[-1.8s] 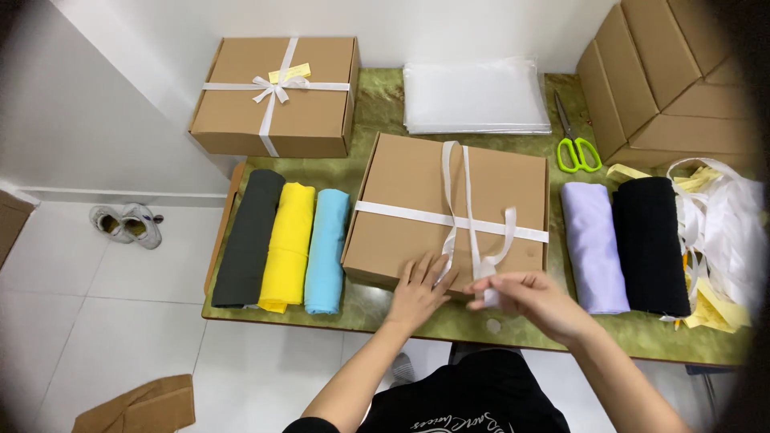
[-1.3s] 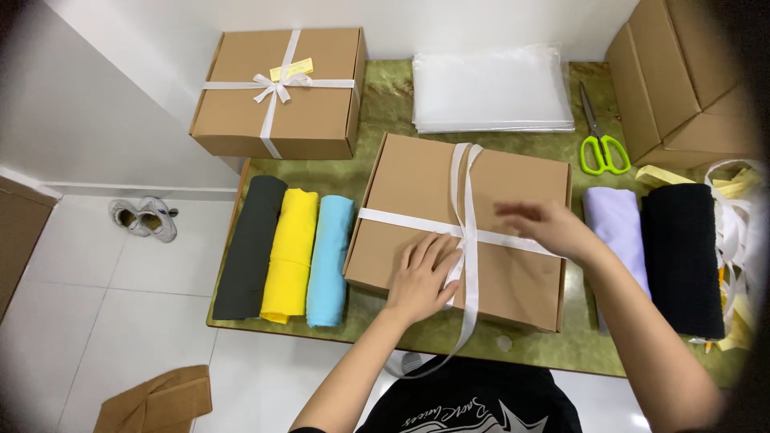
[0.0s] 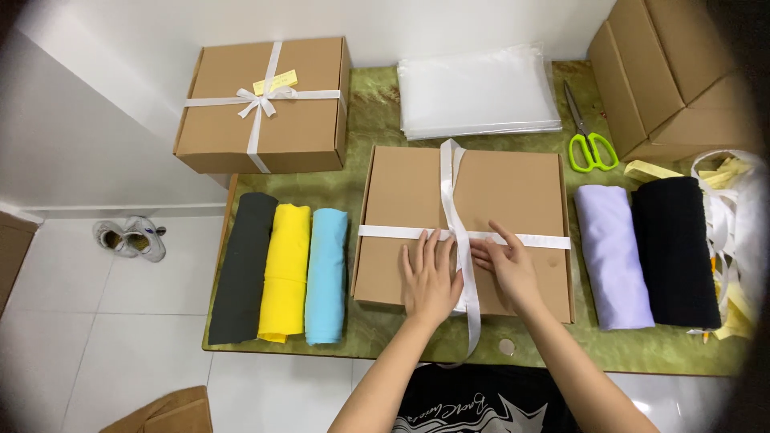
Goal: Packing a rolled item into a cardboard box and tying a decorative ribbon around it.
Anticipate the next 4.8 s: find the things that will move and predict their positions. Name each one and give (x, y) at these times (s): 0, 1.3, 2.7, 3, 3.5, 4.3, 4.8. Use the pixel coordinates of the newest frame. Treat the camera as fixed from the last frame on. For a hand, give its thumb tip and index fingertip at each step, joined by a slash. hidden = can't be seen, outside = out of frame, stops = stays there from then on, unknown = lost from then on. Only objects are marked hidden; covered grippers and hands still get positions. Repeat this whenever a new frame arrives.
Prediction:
white satin ribbon: (455, 235) (469, 237) (473, 241) (465, 244) (472, 248) stops
left hand: (461, 271)/(454, 239) (367, 227)/(364, 235) (466, 290)/(453, 258) (463, 292)/(452, 262) (471, 289)/(458, 276) (469, 285)/(469, 278) (466, 281)/(463, 273)
right hand: (487, 240)/(489, 219) (458, 274)/(461, 250) (485, 254)/(489, 249) (470, 282)/(466, 281) (496, 291)/(489, 293) (486, 292)/(479, 295) (470, 304)/(468, 304)

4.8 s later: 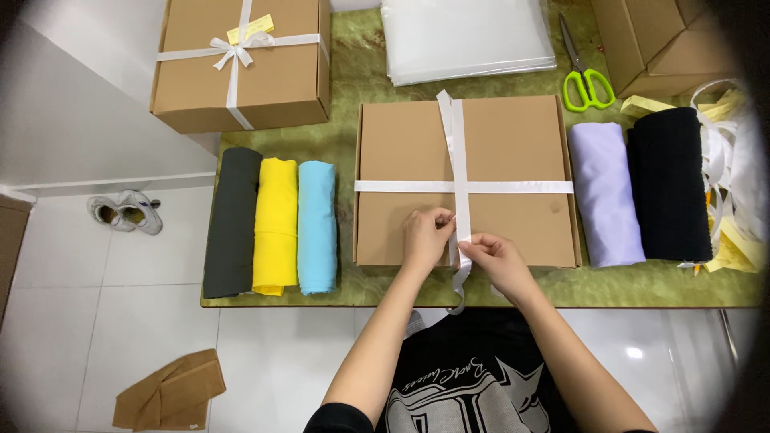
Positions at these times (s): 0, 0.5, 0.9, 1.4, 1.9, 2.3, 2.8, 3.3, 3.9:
white satin ribbon: (461, 189) (451, 189) (451, 190) (451, 188) (453, 187) (452, 184) (451, 186) (448, 190) (443, 183)
left hand: (456, 223)/(453, 215) (449, 215)/(454, 207) (448, 208)/(451, 204) (455, 202)/(450, 202) (457, 202)/(453, 201) (457, 199)/(454, 197) (457, 199)/(453, 198) (453, 200)/(452, 204) (445, 193)/(458, 203)
right hand: (460, 245)/(458, 245) (449, 254)/(448, 251) (449, 258)/(449, 258) (567, 193)/(573, 188) (564, 185)/(566, 182) (478, 214)/(476, 217) (444, 229)/(449, 227) (515, 247)/(503, 245) outside

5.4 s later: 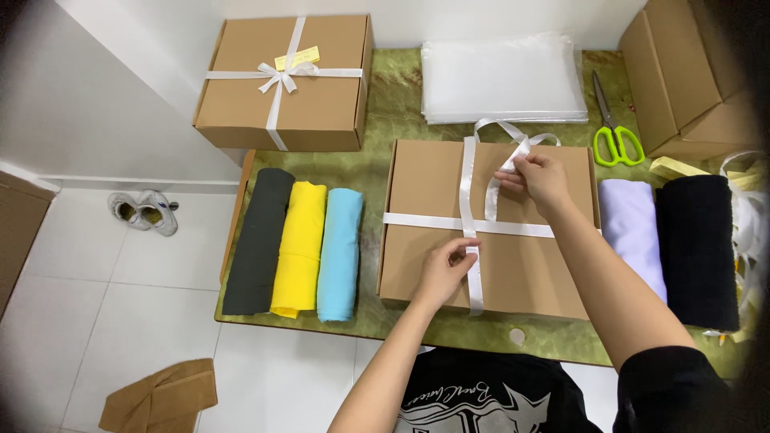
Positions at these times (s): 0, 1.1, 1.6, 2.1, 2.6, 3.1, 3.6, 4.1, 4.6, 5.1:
white satin ribbon: (470, 223) (483, 221) (480, 220) (483, 224) (483, 222) (495, 230) (488, 238) (490, 235) (487, 229) (482, 229)
left hand: (476, 258)/(480, 242) (489, 236)/(490, 215) (480, 246)/(488, 225) (487, 252)/(483, 243) (488, 246)/(486, 242) (525, 279)/(507, 287) (477, 217)/(495, 222) (481, 262)/(461, 237) (481, 268)/(472, 266) (492, 280)/(465, 257)
right hand: (515, 158)/(515, 161) (501, 181)/(513, 168) (489, 201)/(492, 182) (496, 220)/(502, 193) (501, 253)/(493, 225) (537, 247)/(526, 247) (509, 314)/(486, 327) (564, 379)/(542, 379) (588, 270)/(641, 235) (479, 240)/(473, 229)

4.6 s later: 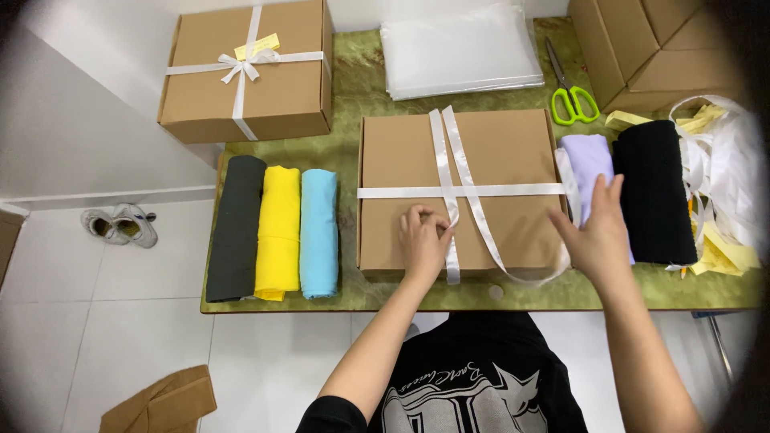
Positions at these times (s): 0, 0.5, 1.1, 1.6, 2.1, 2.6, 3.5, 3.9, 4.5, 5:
white satin ribbon: (456, 191) (449, 188) (454, 188) (464, 189) (465, 192) (459, 191) (451, 184) (458, 181) (464, 181) (467, 177)
left hand: (454, 230)/(445, 228) (462, 233)/(436, 218) (459, 212)/(445, 205) (456, 258)/(454, 250) (433, 210)/(432, 208) (446, 183)/(436, 175) (454, 141)/(436, 129) (459, 113)/(456, 123) (496, 190)/(475, 220) (480, 193)/(471, 191)
right hand: (549, 214)/(594, 177) (447, 199)/(441, 190) (457, 209)/(452, 204) (459, 174)/(450, 170) (472, 243)/(465, 234) (451, 207)/(445, 200) (448, 131)/(449, 142) (463, 85)/(461, 72) (460, 75)/(454, 79) (480, 62)/(472, 68)

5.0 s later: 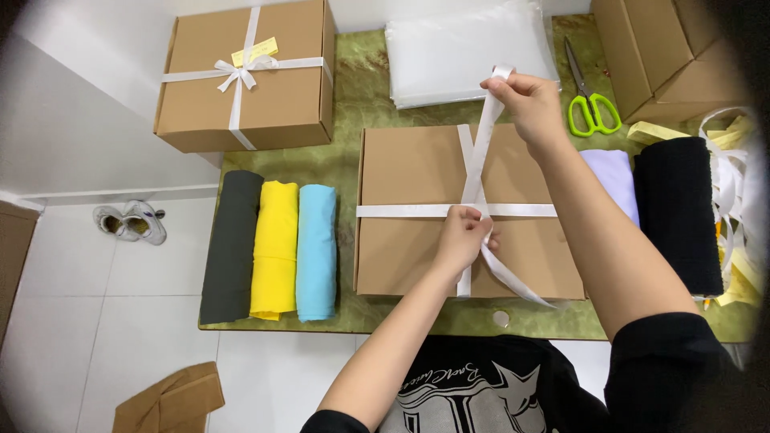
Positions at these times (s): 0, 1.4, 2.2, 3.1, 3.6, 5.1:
brown cardboard box: (467, 210) (467, 210) (462, 232) (464, 240) stops
white satin ribbon: (473, 203) (457, 219) (460, 229) (461, 238) (466, 238) (468, 244)
left hand: (487, 220)/(478, 217) (431, 227)/(451, 213) (429, 217)/(433, 221) (464, 204)/(469, 204) (460, 205)/(465, 199) (473, 233)/(479, 226)
right hand: (490, 80)/(482, 85) (495, 232)/(496, 231) (485, 204)/(496, 227) (490, 217)/(476, 219) (492, 218)/(477, 214) (487, 232)/(484, 223)

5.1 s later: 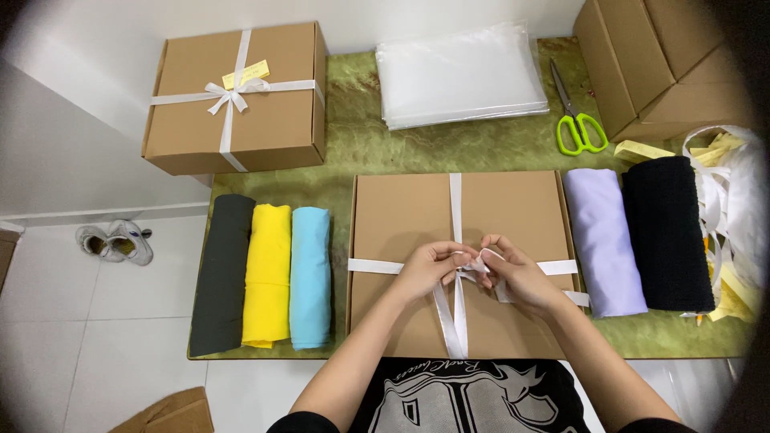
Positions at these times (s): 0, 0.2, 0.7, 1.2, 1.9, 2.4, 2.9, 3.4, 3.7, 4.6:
left hand: (469, 256)/(474, 249) (473, 264)/(483, 260) (465, 262)/(469, 256) (425, 247)/(424, 240) (402, 253)/(394, 245) (460, 261)/(458, 256) (452, 294)/(457, 294) (437, 267)/(436, 260) (436, 276)/(437, 270) (411, 254)/(404, 232)
right hand: (482, 255)/(479, 246) (487, 244)/(482, 240) (481, 259)/(472, 257) (500, 256)/(500, 261) (515, 270)/(513, 275) (484, 244)/(481, 236) (455, 300)/(466, 288) (495, 259)/(495, 246) (499, 245)/(496, 232) (488, 260)/(500, 231)

